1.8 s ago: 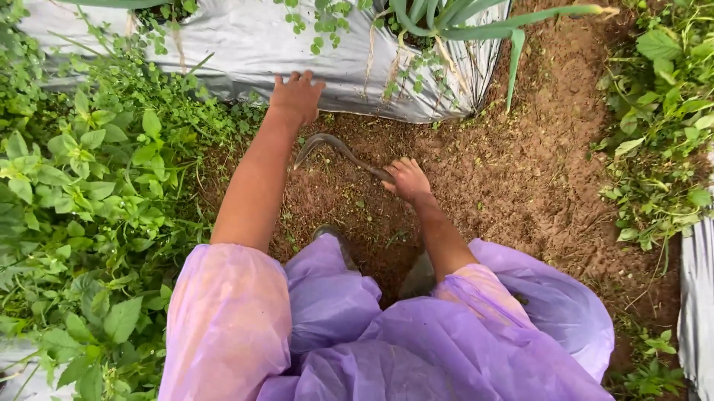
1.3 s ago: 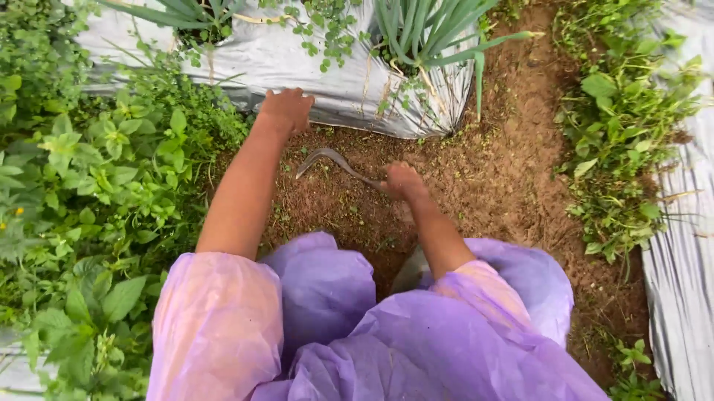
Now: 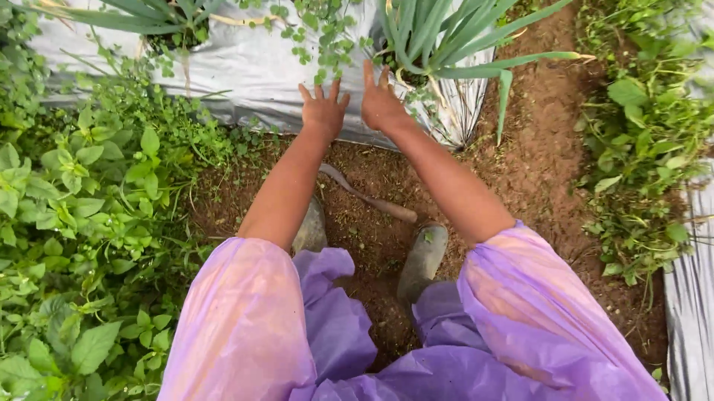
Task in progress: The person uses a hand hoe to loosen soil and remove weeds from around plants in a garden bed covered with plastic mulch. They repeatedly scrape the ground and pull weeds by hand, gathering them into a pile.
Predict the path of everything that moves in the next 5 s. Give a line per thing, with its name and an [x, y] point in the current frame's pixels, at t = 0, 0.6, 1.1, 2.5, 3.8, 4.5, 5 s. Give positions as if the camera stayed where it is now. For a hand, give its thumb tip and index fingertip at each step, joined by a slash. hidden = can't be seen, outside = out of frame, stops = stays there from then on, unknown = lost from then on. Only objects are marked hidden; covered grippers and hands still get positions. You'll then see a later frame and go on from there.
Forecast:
left hand: [334, 125]/[349, 93] [324, 125]/[333, 88] [331, 127]/[345, 85] [333, 128]/[343, 91] stops
right hand: [379, 115]/[369, 58] [345, 74]/[342, 47] [411, 90]/[412, 77] [411, 83]/[408, 80] [408, 78]/[415, 55] [427, 72]/[429, 85] [422, 73]/[425, 69]

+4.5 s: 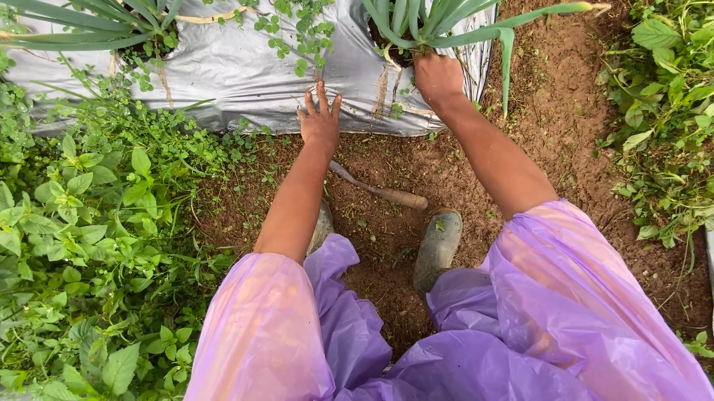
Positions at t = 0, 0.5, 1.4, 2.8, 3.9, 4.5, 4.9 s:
right hand: [425, 65]/[428, 79] [419, 68]/[423, 62] [415, 63]/[431, 50] [411, 70]/[404, 65] [419, 75]/[418, 69] [412, 82]/[421, 74] [405, 72]/[406, 74]

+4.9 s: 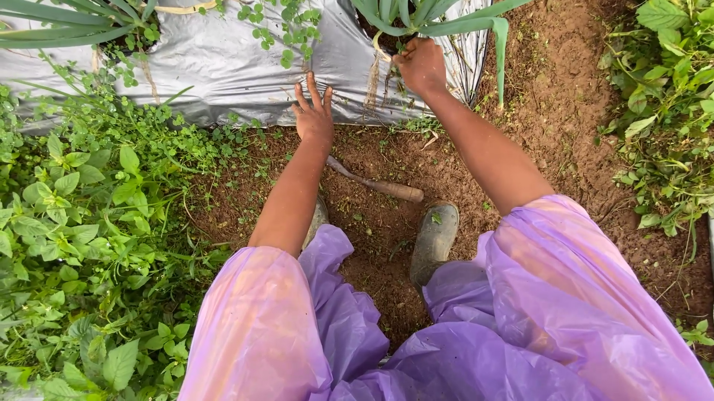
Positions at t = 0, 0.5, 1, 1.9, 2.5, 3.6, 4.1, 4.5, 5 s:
bunch of small weeds and dry stalks: [425, 129] [425, 129] [425, 129] [387, 157] [389, 165] stops
left hand: [320, 127]/[329, 87] [318, 133]/[331, 87] [321, 131]/[331, 89] [313, 131]/[331, 87] [313, 129]/[330, 88] [303, 131]/[329, 90] stops
right hand: [397, 59]/[399, 61] [388, 79]/[397, 76] [410, 116]/[403, 109] [394, 169]/[387, 161] [457, 66]/[454, 49] [388, 101]/[366, 84] [404, 100]/[387, 86] [395, 111]/[376, 84] [426, 74]/[422, 70]

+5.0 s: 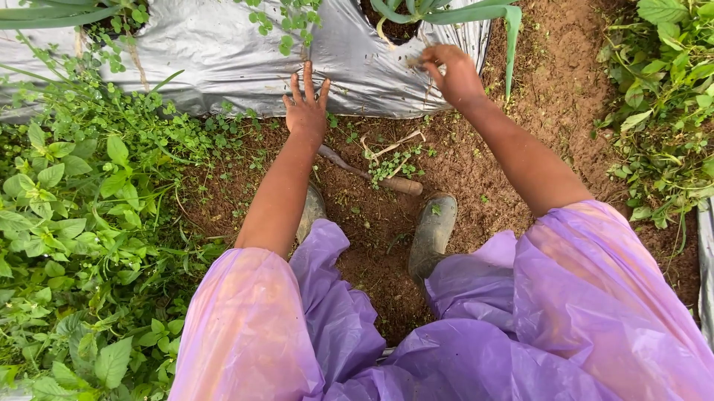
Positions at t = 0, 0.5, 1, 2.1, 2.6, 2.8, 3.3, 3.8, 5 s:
curved sickle with wooden handle: [367, 175] [367, 175] [367, 175] [367, 178] [345, 167] [329, 167] [334, 171] [286, 175] [293, 82]
left hand: [301, 122]/[328, 80] [306, 120]/[327, 80] [303, 120]/[329, 79] [305, 117]/[332, 79] [233, 128]/[234, 84] [198, 164]/[196, 121] [167, 214]/[159, 184] [149, 219]/[143, 189] [237, 150]/[230, 126]
right hand: [426, 65]/[423, 61] [424, 66]/[436, 46] [389, 138]/[383, 132] [410, 204]/[417, 196] [366, 192]/[370, 185] [361, 196]/[363, 194] [371, 199]/[370, 169] [323, 196]/[316, 168] [345, 119]/[352, 102]

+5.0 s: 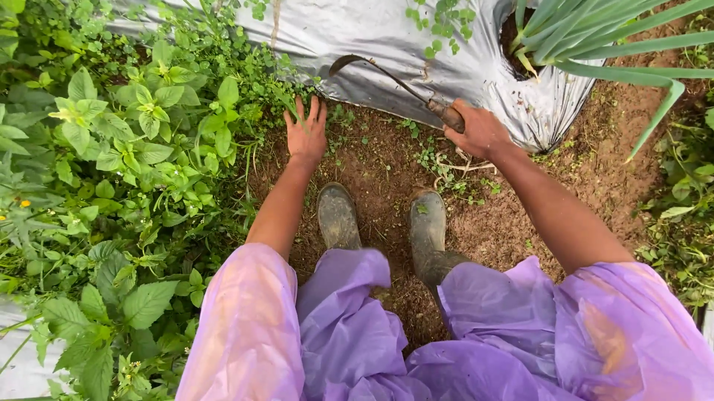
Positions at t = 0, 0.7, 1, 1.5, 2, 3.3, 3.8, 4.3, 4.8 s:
curved sickle with wooden handle: [399, 82] [393, 99] [384, 103] [374, 105] [371, 110] [379, 111] [381, 104] [385, 102] [389, 107]
left hand: [318, 128]/[321, 103] [325, 121]/[310, 112] [325, 119]/[311, 106] [314, 125]/[311, 108] [311, 137]/[310, 134] [322, 150]/[326, 144] [329, 151]/[333, 149] [330, 153]/[334, 153] [335, 158]/[336, 154]
right hand: [443, 131]/[453, 118] [432, 142]/[440, 127] [427, 150]/[432, 135] [415, 148]/[422, 135] [413, 150]/[418, 138] [421, 150]/[426, 135] [417, 143]/[425, 123] [420, 140]/[426, 127] [428, 146]/[439, 135]

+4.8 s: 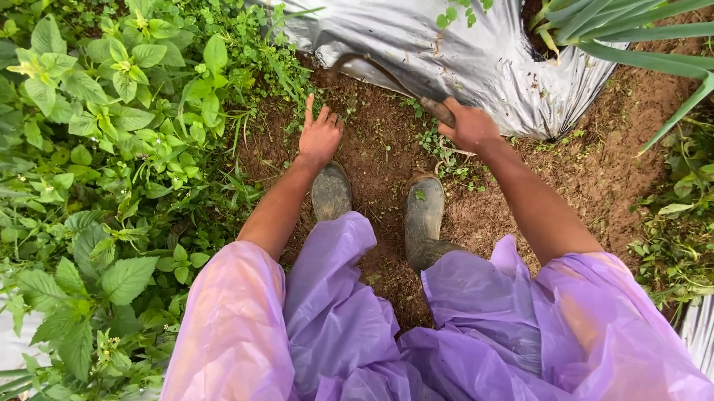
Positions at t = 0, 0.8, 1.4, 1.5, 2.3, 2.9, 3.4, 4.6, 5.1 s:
curved sickle with wooden handle: [396, 80] [402, 78] [409, 94] [420, 101] [400, 90] [410, 91] [430, 105] [498, 126] [505, 133]
left hand: [335, 133]/[336, 129] [329, 131]/[331, 117] [325, 123]/[326, 100] [324, 129]/[324, 98] [328, 133]/[331, 131] [363, 156]/[366, 150] [355, 151]/[353, 142] [371, 153]/[380, 133] [376, 164]/[389, 136]
right hand: [435, 126]/[447, 114] [438, 127]/[450, 117] [449, 139]/[459, 127] [459, 148]/[468, 135] [439, 136]/[449, 123] [449, 136]/[458, 122] [466, 150]/[474, 137] [523, 160]/[534, 145] [524, 163]/[536, 147]

